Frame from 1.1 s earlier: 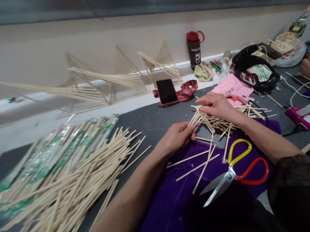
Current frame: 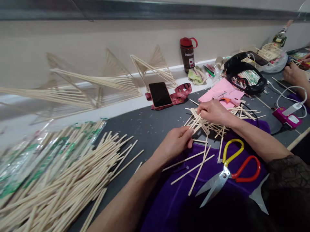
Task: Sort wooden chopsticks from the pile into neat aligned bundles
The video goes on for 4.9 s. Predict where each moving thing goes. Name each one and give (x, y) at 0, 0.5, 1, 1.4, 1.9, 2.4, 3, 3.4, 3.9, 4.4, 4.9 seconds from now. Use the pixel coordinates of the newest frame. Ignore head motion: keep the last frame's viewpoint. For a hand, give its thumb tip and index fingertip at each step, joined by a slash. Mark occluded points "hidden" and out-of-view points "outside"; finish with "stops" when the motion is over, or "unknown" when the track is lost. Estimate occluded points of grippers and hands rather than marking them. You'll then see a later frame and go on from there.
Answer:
bunch of wooden chopsticks: (192, 127) (193, 126) (189, 122) (186, 114) (185, 118) (183, 118) (184, 119) (182, 126) (184, 126) (178, 120) (179, 121)
left hand: (195, 129)/(190, 145) (196, 129)/(193, 144) (193, 123)/(189, 137) (188, 117)/(187, 131) (187, 120)/(186, 136) (187, 119)/(189, 128) (188, 120)/(192, 122) (188, 121)/(191, 120) (192, 122)/(193, 122) (187, 119)/(184, 124) (188, 121)/(187, 126)
right hand: (201, 112)/(197, 115) (201, 111)/(199, 114) (195, 102)/(193, 107) (189, 93)/(188, 94) (211, 63)/(210, 64) (214, 71)/(212, 74) (220, 72)/(217, 75) (192, 91)/(193, 96) (185, 104)/(187, 106) (184, 105)/(185, 106) (189, 105)/(188, 107)

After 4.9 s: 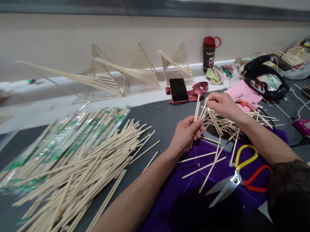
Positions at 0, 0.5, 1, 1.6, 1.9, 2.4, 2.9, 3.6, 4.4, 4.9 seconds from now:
bunch of wooden chopsticks: (197, 118) (189, 121) (191, 121) (194, 120) (194, 120) (192, 120) (194, 120) (196, 124) (193, 122) (186, 121)
left hand: (207, 119)/(204, 124) (203, 117)/(201, 119) (206, 120)/(199, 122) (206, 122)/(200, 125) (205, 122)/(201, 125) (204, 119)/(200, 123) (205, 121)/(201, 125) (208, 122)/(205, 127) (205, 118)/(202, 123) (201, 114)/(197, 121)
right hand: (209, 104)/(207, 106) (216, 90)/(219, 93) (200, 110)/(201, 112) (202, 113)/(203, 117) (202, 113)/(203, 116) (199, 110)/(200, 112) (203, 111)/(204, 115) (199, 109)/(203, 113) (200, 107)/(208, 117) (195, 118)/(205, 125)

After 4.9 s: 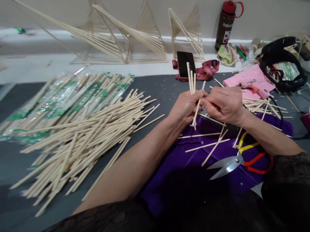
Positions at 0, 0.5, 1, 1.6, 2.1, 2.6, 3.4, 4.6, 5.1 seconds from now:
bunch of wooden chopsticks: (194, 95) (199, 95) (197, 98) (198, 100) (200, 99) (201, 95) (197, 94) (197, 97) (189, 99)
left hand: (210, 91)/(205, 98) (212, 95)/(212, 100) (212, 98)/(207, 103) (211, 101)/(207, 105) (213, 101)/(208, 106) (214, 96)/(210, 101) (212, 92)/(212, 98) (210, 93)/(212, 94) (195, 88)/(196, 83)
right hand: (205, 92)/(214, 102) (216, 81)/(211, 78) unknown

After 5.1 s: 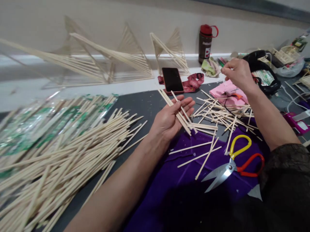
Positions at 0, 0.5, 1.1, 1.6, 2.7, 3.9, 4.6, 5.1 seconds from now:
bunch of wooden chopsticks: (178, 113) (174, 110) (177, 107) (179, 99) (174, 102) hidden hidden hidden
left hand: (183, 102)/(184, 97) (176, 98)/(175, 95) (183, 97)/(185, 99) (184, 98)/(188, 101) (183, 96)/(187, 93) (116, 122)/(120, 121) (109, 101)/(111, 102) (95, 106)/(88, 108)
right hand: (225, 68)/(223, 75) (196, 120)/(200, 125) (198, 113)/(203, 118) (203, 117)/(202, 120) (201, 122)/(201, 124) (199, 118)/(201, 122) (198, 118)/(201, 123) (181, 121)/(185, 125)

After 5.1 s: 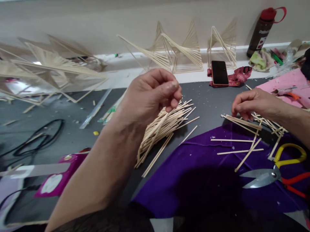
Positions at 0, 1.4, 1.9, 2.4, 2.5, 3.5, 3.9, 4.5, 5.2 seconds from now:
small bunch of short wooden chopsticks: (243, 122) (243, 122) (243, 122) (243, 122) (243, 122) (247, 91) (246, 94) (242, 93) (238, 90)
left hand: (182, 85)/(175, 87) (180, 116)/(175, 106) (178, 116)/(174, 107) (179, 103)/(169, 93) (183, 98)/(178, 92) (237, 81)/(233, 86) (252, 95)/(242, 98) (249, 92)/(240, 95) (245, 91)/(240, 90)
right hand: (232, 110)/(235, 114) (190, 92)/(192, 90) (248, 60)/(250, 62) (292, 64)/(286, 65) (300, 61)/(293, 64) (253, 104)/(253, 107) (246, 101)/(249, 107) (246, 108)/(249, 111) (245, 107)/(246, 108)

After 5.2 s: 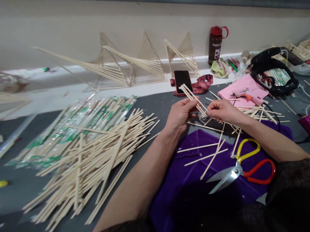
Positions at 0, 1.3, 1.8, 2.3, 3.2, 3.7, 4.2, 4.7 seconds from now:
small bunch of short wooden chopsticks: (195, 101) (194, 99) (193, 97) (195, 94) (207, 115) (208, 112) (207, 108) (209, 108)
left hand: (202, 100)/(199, 100) (203, 103)/(200, 102) (203, 102)/(201, 101) (207, 103)/(204, 103) (213, 121)/(205, 129) (214, 110)/(208, 116) (216, 108)/(207, 111) (216, 104)/(208, 112)
right hand: (206, 114)/(209, 115) (209, 115)/(206, 118) (208, 114)/(207, 118) (213, 106)/(215, 108) (214, 108)/(213, 112) (215, 101)/(211, 104) (211, 98)/(217, 103) (214, 97)/(217, 103)

